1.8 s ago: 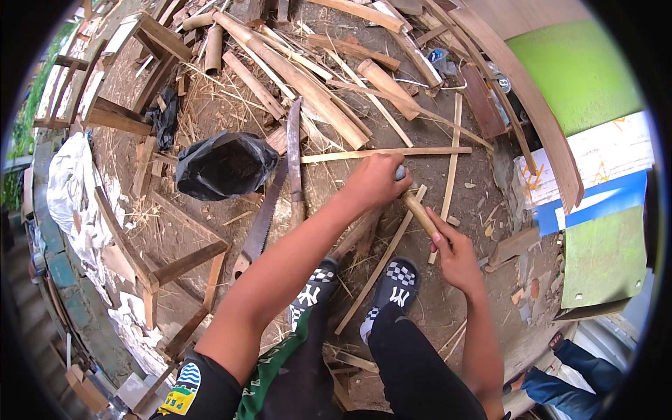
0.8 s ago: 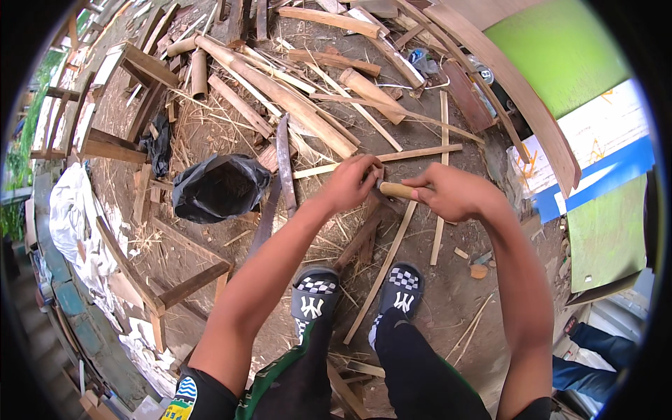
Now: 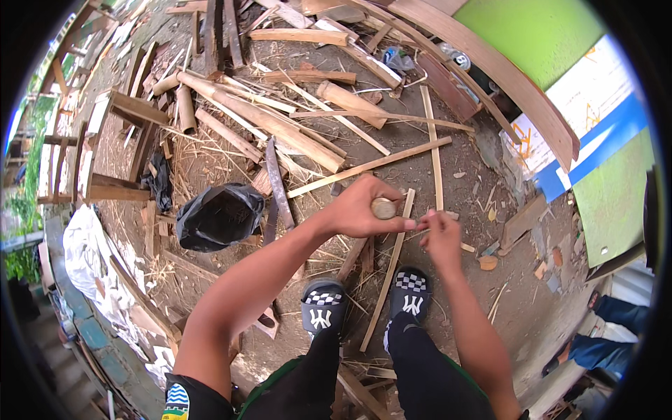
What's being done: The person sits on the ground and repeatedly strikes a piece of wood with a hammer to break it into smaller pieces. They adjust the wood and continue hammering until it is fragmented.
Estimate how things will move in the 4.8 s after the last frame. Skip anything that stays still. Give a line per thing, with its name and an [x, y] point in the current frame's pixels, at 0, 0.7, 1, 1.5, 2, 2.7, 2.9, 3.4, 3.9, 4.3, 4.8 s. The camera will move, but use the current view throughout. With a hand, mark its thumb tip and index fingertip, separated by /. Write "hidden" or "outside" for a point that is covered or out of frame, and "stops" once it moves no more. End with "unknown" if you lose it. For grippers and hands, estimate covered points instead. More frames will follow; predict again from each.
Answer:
claw hammer with wooden handle: [382, 209] [335, 186] [333, 184] [346, 190] [357, 195] [367, 200] [370, 202] [378, 206] [378, 206] [367, 207] [310, 187]
dark brown wooden batten: [353, 255] [354, 241] [355, 242] [355, 245] [355, 248] [356, 277] [349, 263] [355, 249] [359, 236] [354, 242] [368, 237]
left hand: [410, 227]/[379, 221] [346, 190]/[339, 191] [342, 174]/[340, 174] [357, 217]/[350, 206] [331, 195]/[330, 197] [395, 219]/[393, 213] [399, 227]/[390, 219] [335, 208]/[335, 170] [383, 232]/[348, 197] [368, 198]/[348, 183] [385, 246]/[372, 226]
right hand: [429, 211]/[422, 222] [351, 234]/[386, 216] [350, 232]/[387, 215] [351, 237]/[382, 218] [356, 233]/[387, 215] [358, 242]/[375, 217] [356, 239]/[372, 229] [452, 155]/[435, 172] [531, 227]/[504, 197] [539, 247]/[515, 211] [442, 164]/[397, 130]

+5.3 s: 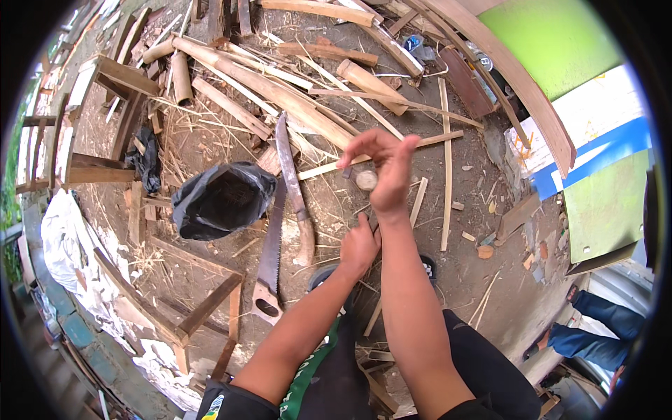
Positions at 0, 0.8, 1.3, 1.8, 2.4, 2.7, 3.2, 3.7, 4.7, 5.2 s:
claw hammer with wooden handle: [363, 178] [324, 179] [478, 184] [483, 228] [457, 242] [472, 229] [445, 247] [437, 248] [432, 245] [413, 224]
dark brown wooden batten: [370, 231] [378, 220] [371, 234] [367, 230] [354, 232] [381, 240] [372, 261] [366, 262] [381, 270] [381, 269]
left hand: [382, 229]/[366, 224] [379, 237]/[367, 224] [381, 221]/[365, 222] [372, 234]/[353, 211] [369, 216]/[356, 202] [387, 235]/[371, 228] [387, 240]/[369, 220] [374, 235]/[357, 215] [380, 246]/[367, 213] [379, 245]/[370, 211]
right hand: [436, 150]/[365, 149] [296, 120]/[293, 165] [538, 126]/[507, 148] [463, 210]/[449, 230] [423, 256]/[429, 237] [461, 231]/[463, 218] [439, 246]/[432, 233] [445, 245]/[426, 230] [435, 181]/[432, 205] [409, 146]/[411, 167]

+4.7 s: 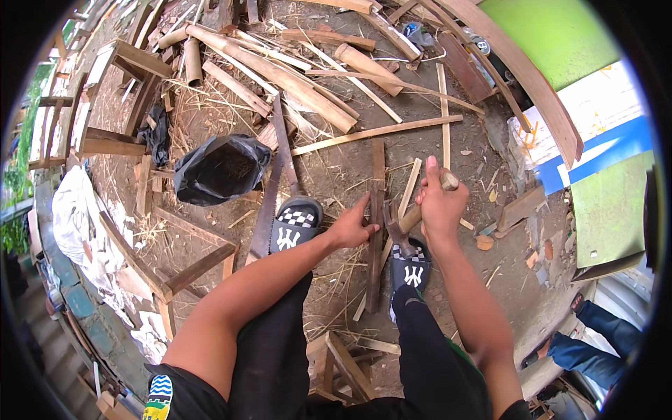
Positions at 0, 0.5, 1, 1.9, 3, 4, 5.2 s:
claw hammer with wooden handle: [416, 213] [403, 194] [404, 186] [405, 196] [480, 181] [470, 179] [478, 191]
dark brown wooden batten: [375, 250] [376, 249] [375, 249] [374, 250] [360, 210] [366, 222] [369, 220]
left hand: [377, 227]/[367, 194] [377, 227]/[371, 192] [375, 226]/[370, 192] [375, 224]/[372, 189] [388, 207]/[382, 173] [396, 194]/[392, 182] [407, 200]/[405, 187]
right hand: [429, 157]/[426, 182] [407, 124]/[408, 145] [410, 113]/[411, 135] [423, 129]/[420, 146] [507, 108]/[498, 142] [527, 138]/[507, 172] [547, 189]/[529, 215]

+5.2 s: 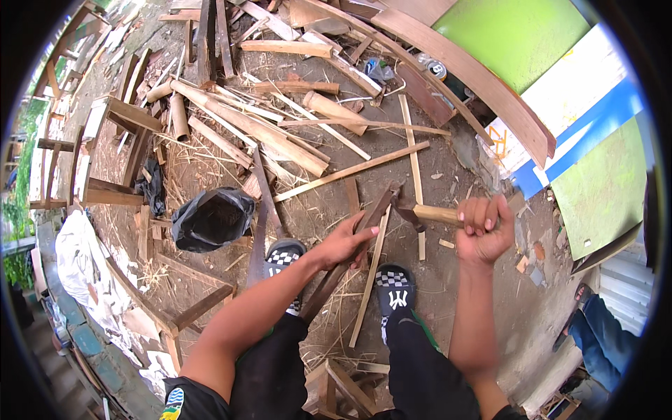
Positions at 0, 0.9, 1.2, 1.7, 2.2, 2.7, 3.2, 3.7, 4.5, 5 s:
claw hammer with wooden handle: [439, 214] [426, 224] [418, 222] [424, 227] [373, 212] [359, 215] [353, 219] [376, 221] [385, 238] [396, 239]
dark brown wooden batten: [348, 252] [337, 236] [337, 233] [350, 248] [327, 258] [329, 266] [329, 265] [341, 259] [345, 252] [345, 252]
left hand: [379, 230]/[379, 217] [358, 228]/[349, 209] [355, 227]/[347, 211] [371, 239]/[362, 224] [343, 243]/[334, 241] [343, 247]/[326, 232] [344, 245]/[332, 223] [354, 242]/[341, 228] [356, 245]/[341, 234] [357, 245]/[350, 243]
right hand: [507, 199]/[493, 226] [483, 212]/[473, 246] [472, 203]/[463, 240] [491, 206]/[466, 236] [404, 174]/[389, 201] [365, 189]/[369, 201] [365, 231]/[371, 219] [390, 227]/[391, 217] [387, 250]/[403, 250] [403, 260]/[414, 246]

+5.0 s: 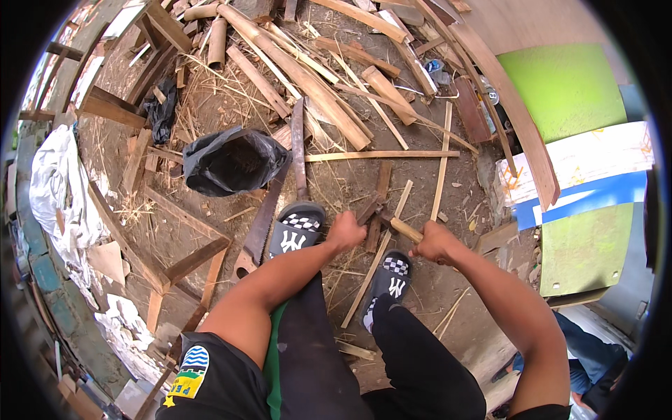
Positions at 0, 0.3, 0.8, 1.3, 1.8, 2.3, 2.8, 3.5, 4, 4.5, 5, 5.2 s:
claw hammer with wooden handle: [407, 231] [408, 235] [411, 242] [413, 249] [411, 252] [419, 250] [546, 283] outside outside outside outside outside
dark brown wooden batten: [349, 231] [348, 234] [347, 235] [352, 239] [351, 241] [379, 227] [436, 262] outside outside [400, 344] [388, 314] [417, 346]
left hand: [363, 227]/[356, 223] [365, 231]/[359, 226] [364, 237]/[362, 233] [368, 245]/[366, 240] [368, 247]/[368, 243] [407, 231]/[401, 218] [564, 110]/[527, 145] unknown
right hand: [410, 253]/[422, 242] [421, 256]/[421, 248] [422, 266]/[423, 256] [421, 271]/[424, 258] [418, 273]/[423, 258] [421, 268]/[425, 261] [531, 310]/[519, 313] outside outside outside outside outside

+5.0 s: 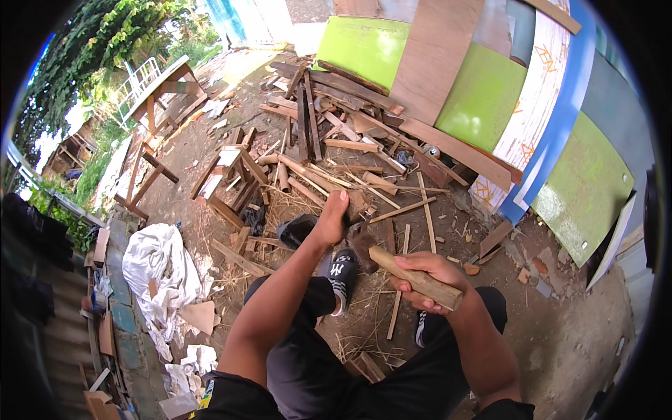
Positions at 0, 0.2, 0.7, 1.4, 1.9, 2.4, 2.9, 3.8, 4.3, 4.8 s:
claw hammer with wooden handle: [403, 273] [407, 273] [407, 273] [402, 285] [408, 276] [407, 281] [410, 275] [402, 263] [401, 276] [395, 294]
dark brown wooden batten: [353, 215] [362, 217] [360, 215] [365, 222] [360, 219] [359, 226] [364, 220] [358, 238] [362, 226] [353, 254]
left hand: [341, 191]/[357, 199] [355, 197]/[367, 205] [353, 198]/[365, 202] [363, 203]/[368, 213] [356, 202]/[357, 210] [360, 211]/[366, 216] [361, 209]/[367, 214] [350, 205]/[369, 234] [355, 211]/[356, 234] [358, 236]/[354, 254]
right hand: [400, 257]/[400, 275] [403, 258]/[391, 271] [405, 258]/[393, 271] [392, 282]/[386, 286] [405, 272]/[393, 277] [406, 276]/[393, 280] [408, 272]/[391, 265] [403, 255]/[404, 261] [395, 286]/[384, 278] [384, 318]/[393, 312]

